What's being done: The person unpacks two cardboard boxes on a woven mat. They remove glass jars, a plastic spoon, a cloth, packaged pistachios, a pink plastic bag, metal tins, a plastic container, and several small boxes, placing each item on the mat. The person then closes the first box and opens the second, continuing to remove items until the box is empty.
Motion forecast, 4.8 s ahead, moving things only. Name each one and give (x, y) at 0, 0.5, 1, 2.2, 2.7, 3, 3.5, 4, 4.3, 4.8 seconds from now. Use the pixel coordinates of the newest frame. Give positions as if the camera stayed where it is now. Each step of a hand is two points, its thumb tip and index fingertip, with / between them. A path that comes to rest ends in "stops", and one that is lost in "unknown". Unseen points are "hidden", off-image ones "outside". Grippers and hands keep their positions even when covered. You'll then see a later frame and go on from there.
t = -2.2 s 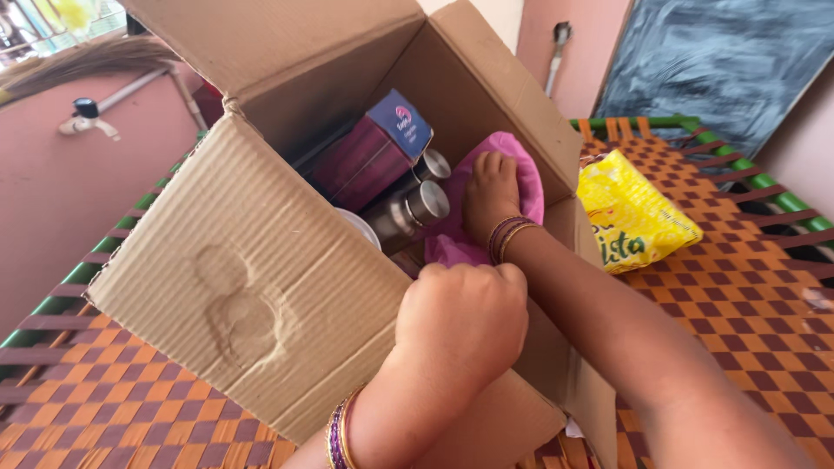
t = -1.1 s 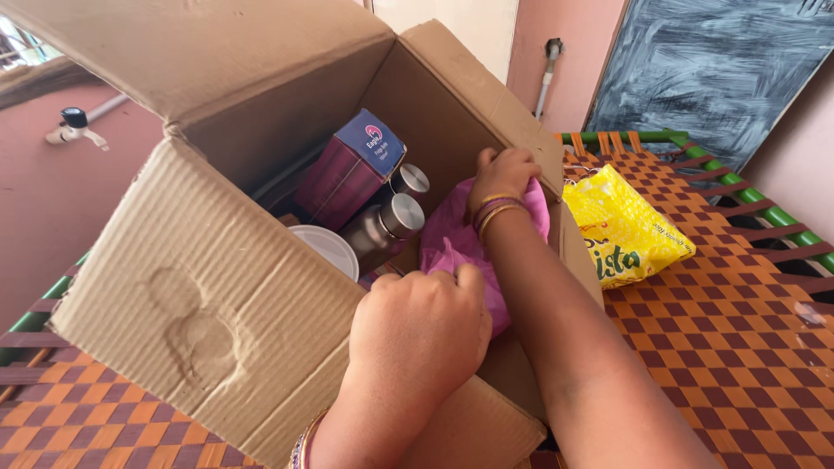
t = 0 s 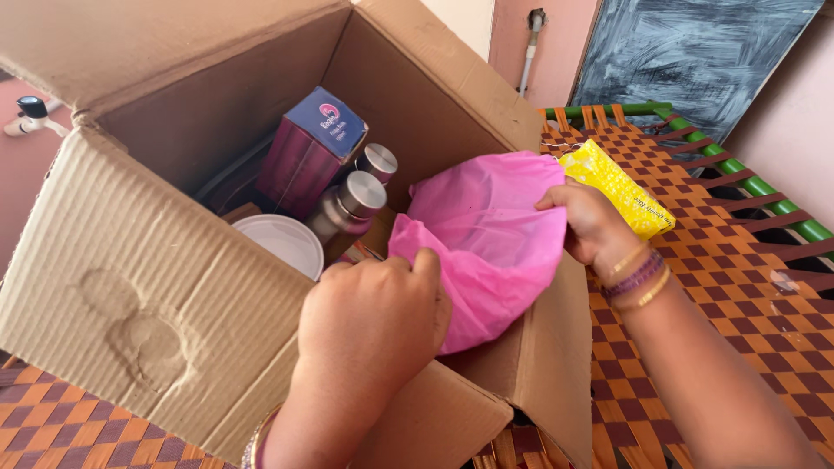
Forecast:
pink plastic bag: (482, 241) (642, 211) (736, 198) (714, 260) (667, 257) stops
pair of steel bottles: (354, 195) (354, 195) (354, 195) (354, 195) (354, 195) (354, 195) (325, 221) (328, 204) (349, 198) (493, 138)
large open cardboard box: (300, 234) (310, 238) (369, 228) (356, 252) (326, 269) (313, 275) (317, 265) (305, 253) (309, 246) (319, 255)
left hand: (433, 286)/(410, 294) (401, 286)/(377, 296) (360, 299)/(353, 288) (364, 307)/(351, 309) (408, 298)/(387, 321) (405, 312)/(388, 332) (401, 312)/(390, 320) (400, 309)/(388, 318) (392, 301)/(385, 308) (367, 293)/(358, 305)
right hand: (541, 202)/(524, 183) (632, 226)/(604, 196) (794, 241)/(778, 205) (728, 301)/(725, 315) (602, 220)/(619, 227) (389, 221)/(386, 170) (328, 241)/(334, 192) (329, 222)/(350, 177) (366, 191)/(384, 160) (520, 101)/(523, 87)

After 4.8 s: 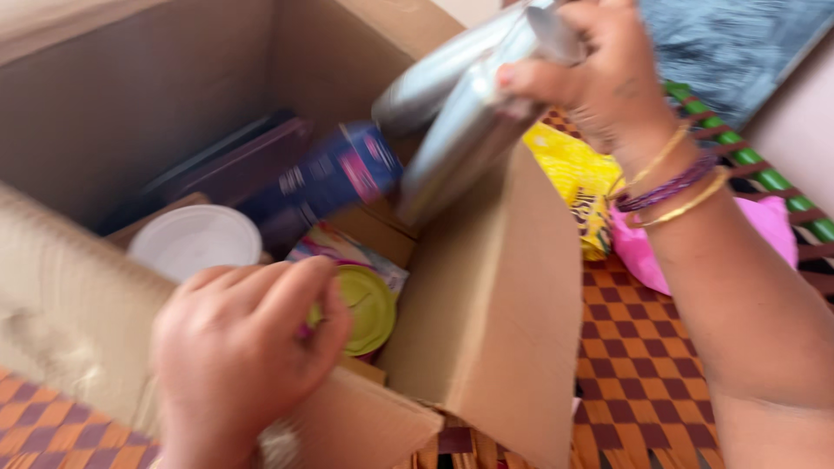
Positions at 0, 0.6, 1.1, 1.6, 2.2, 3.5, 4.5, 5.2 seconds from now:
pair of steel bottles: (463, 111) (738, 56) (578, 180) (569, 184) (551, 193) stops
blue Aura bottle box: (319, 182) (319, 182) (319, 182) (319, 182) (300, 187) (626, 141) (582, 175) (582, 175)
purple and dark plastic trays: (215, 169) (215, 169) (215, 169) (215, 169) (215, 169) (215, 169) (215, 169) (230, 134)
large open cardboard box: (280, 234) (312, 229) (281, 227) (279, 231) (247, 223) (301, 225) (254, 229) (243, 214)
left hand: (332, 277)/(321, 290) (297, 295)/(295, 282) (317, 285)/(303, 296) (327, 282)/(310, 298) (383, 301)/(368, 298) (332, 295)/(321, 289) (397, 352)/(367, 360) (365, 331)/(344, 355)
right hand: (513, 73)/(520, 57) (828, 33)/outside (577, 193)/(617, 188) (569, 243)/(594, 205) (396, 211)/(358, 143) (638, 163)/(670, 140) (303, 177)/(256, 105) (275, 120)/(258, 103)

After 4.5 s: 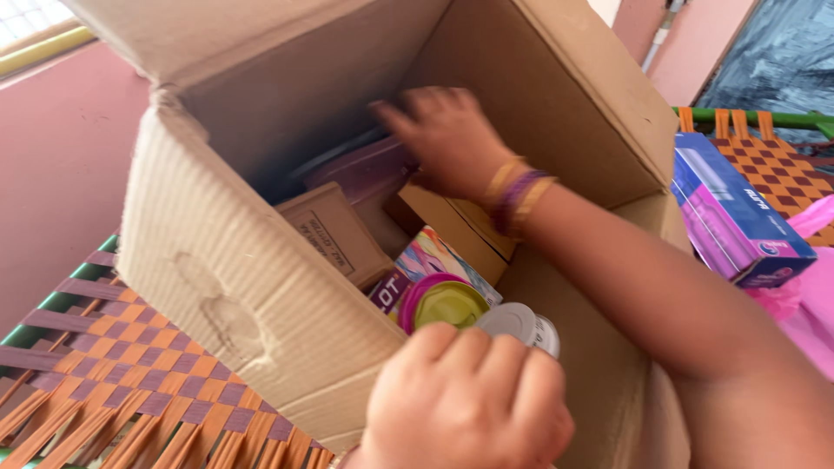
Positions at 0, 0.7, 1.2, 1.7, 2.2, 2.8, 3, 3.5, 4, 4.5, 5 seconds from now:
purple and dark plastic trays: (358, 163) (373, 135) outside (754, 170) (659, 182) (688, 188) stops
pink, green and white round lids: (469, 315) (469, 315) (469, 315) (469, 315) (469, 315) (469, 315) (469, 315) (485, 317) (517, 328) (520, 320) outside
large open cardboard box: (397, 234) (391, 218) (444, 226) (425, 221) (411, 214) (423, 231) (415, 240) (402, 248) (411, 245) (420, 247) (478, 242)
left hand: (536, 389)/(509, 395) (500, 360)/(482, 383) (434, 311)/(421, 323) (455, 318)/(437, 347) (479, 347)/(478, 351) (522, 371)/(521, 356) (535, 377)/(535, 363) (525, 380)/(525, 368) (528, 353)/(521, 349) (537, 362)/(531, 351) (465, 358)/(456, 344)
right hand: (410, 179)/(380, 104) (401, 122)/(389, 104) outside (805, 171)/outside (655, 159)/(679, 129) (675, 36)/(680, 28) (466, 238)/(448, 203) (470, 329)/(424, 282) (554, 377)/(463, 296) (527, 309)/(466, 283) (723, 231)/(714, 142)

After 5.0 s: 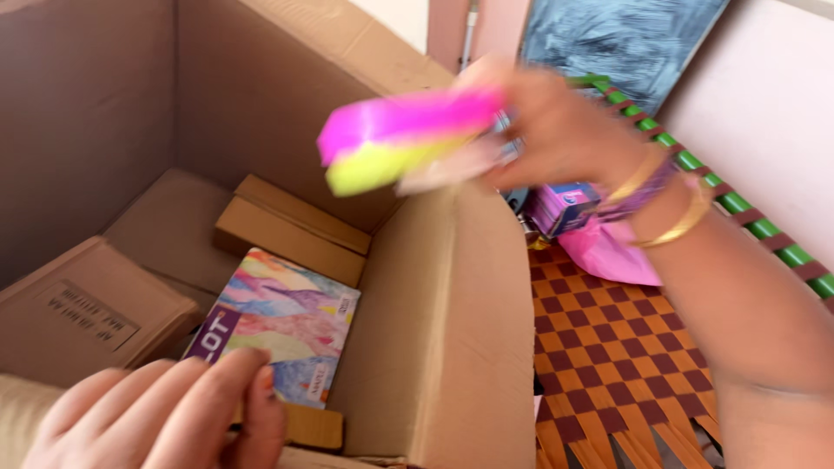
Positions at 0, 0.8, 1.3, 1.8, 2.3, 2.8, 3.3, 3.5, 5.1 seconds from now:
pink, green and white round lids: (414, 141) (601, 287) (573, 280) stops
small brown box with printed label: (91, 317) (91, 317) (91, 317) (91, 317) (91, 317) (91, 317) (39, 307) (31, 307) (685, 304)
large open cardboard box: (241, 248) (288, 239) (156, 257) (154, 272) (157, 270) (146, 272) (172, 262) (171, 260) hidden
left hand: (253, 370)/(241, 358) (247, 380)/(243, 363) (295, 356)/(281, 350) (303, 361)/(293, 360) (270, 387)/(250, 368) (191, 395)/(176, 376) (291, 426)/(278, 411) (297, 417)/(275, 406) unknown
right hand: (484, 181)/(454, 107) (619, 293)/(624, 287) (510, 189)/(535, 140) (285, 347)/(220, 303) (304, 337)/(227, 298) (243, 362)/(222, 287) (163, 302)/(192, 267) (148, 321)/(181, 267) (699, 315)/(724, 316)

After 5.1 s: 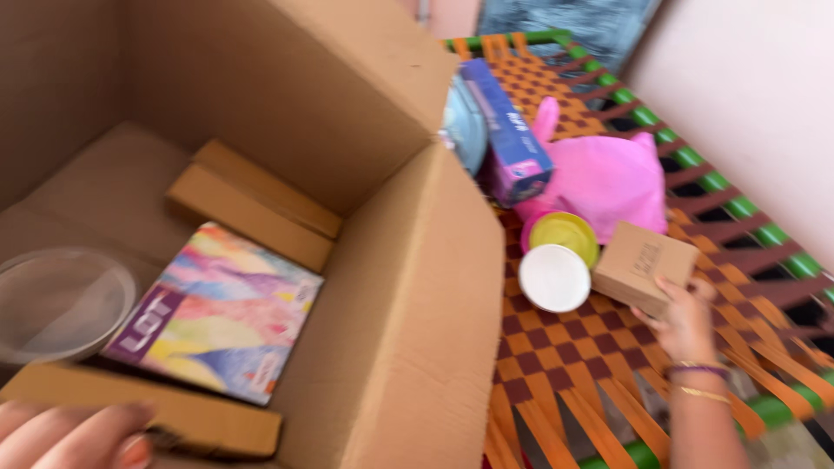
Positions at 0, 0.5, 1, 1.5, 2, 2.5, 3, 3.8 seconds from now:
small brown box with printed label: (642, 267) (573, 243) stops
clear round plastic container: (59, 304) (59, 304) (59, 304) (58, 291) (173, 165) (578, 199) (536, 190) (536, 190)
large open cardboard box: hidden (62, 277) (97, 215) (226, 205) (129, 227) (221, 231) (127, 247) (37, 230)
right hand: (657, 277)/(682, 277) (534, 199)/(530, 196) (74, 296)/(80, 233) (71, 296)/(81, 247) (236, 168)/(237, 96) (608, 186)/(620, 179) (568, 178)/(601, 166) (208, 332)/(129, 317)

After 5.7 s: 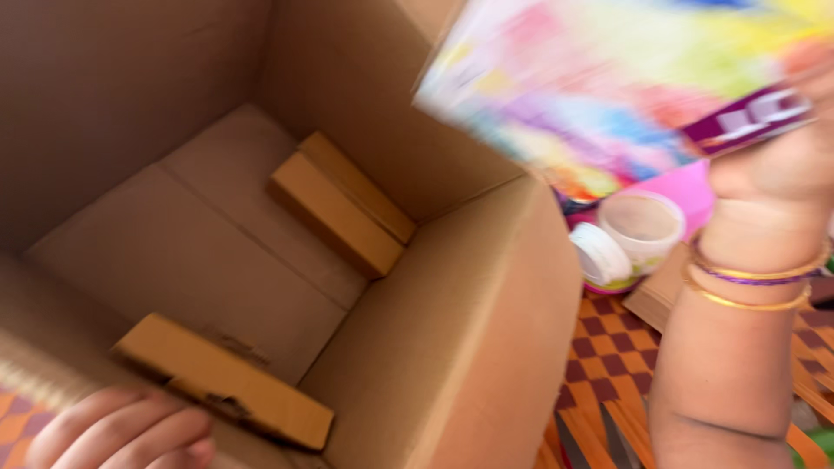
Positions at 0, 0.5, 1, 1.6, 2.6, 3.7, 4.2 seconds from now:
colorful LOT box: (612, 85) (829, 168) (681, 175) hidden hidden (731, 205) (731, 205)
flat tan cardboard box: (224, 380) (224, 380) (224, 380) (224, 380) (264, 309) (760, 366) (639, 390)
large open cardboard box: (280, 234) (278, 235) (277, 235) (202, 259) (186, 248) hidden hidden
right hand: (804, 45)/outside outside (707, 191)/(743, 201) (259, 362)/(221, 289) (258, 319)/(261, 235) (825, 389)/outside (668, 386)/(665, 376)

